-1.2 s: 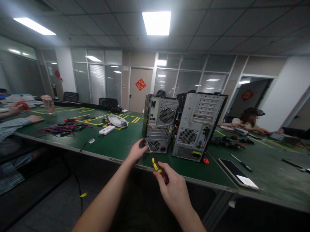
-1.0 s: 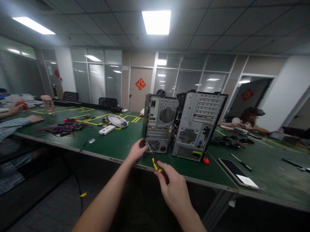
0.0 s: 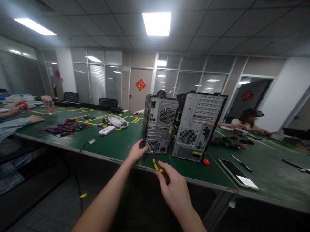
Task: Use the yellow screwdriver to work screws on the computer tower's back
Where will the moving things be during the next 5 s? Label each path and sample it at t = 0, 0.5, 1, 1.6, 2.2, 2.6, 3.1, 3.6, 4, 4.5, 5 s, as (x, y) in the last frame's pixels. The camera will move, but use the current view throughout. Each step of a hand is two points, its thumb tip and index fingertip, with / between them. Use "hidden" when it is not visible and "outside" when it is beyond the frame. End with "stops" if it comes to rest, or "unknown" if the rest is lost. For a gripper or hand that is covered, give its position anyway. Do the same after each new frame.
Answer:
right hand: (159, 171)/(157, 163) (162, 169)/(158, 160) (164, 169)/(160, 158) (158, 173)/(153, 165) (157, 172)/(156, 168) stops

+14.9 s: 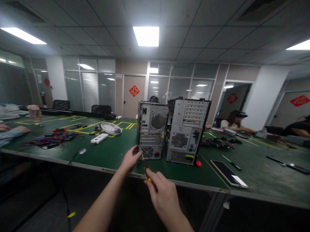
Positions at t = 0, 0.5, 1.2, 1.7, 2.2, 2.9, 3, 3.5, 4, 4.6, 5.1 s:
right hand: (148, 180)/(145, 170) (149, 180)/(146, 168) (145, 182)/(146, 172) (145, 182)/(146, 174) (145, 184)/(146, 175) (144, 185)/(145, 175) (144, 184)/(146, 176) (142, 183)/(142, 174) (144, 184)/(139, 173) (145, 181)/(141, 174) (145, 181)/(142, 173)

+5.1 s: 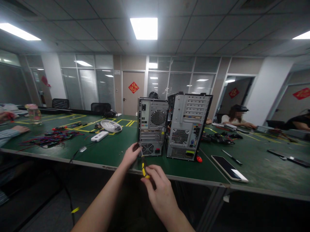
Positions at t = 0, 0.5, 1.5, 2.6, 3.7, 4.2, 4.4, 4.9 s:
right hand: (146, 177)/(143, 169) (148, 176)/(143, 170) (147, 176)/(145, 170) (147, 179)/(143, 170) (147, 178)/(142, 171) (146, 172)/(145, 165) (145, 169)/(143, 163) (145, 167)/(144, 162)

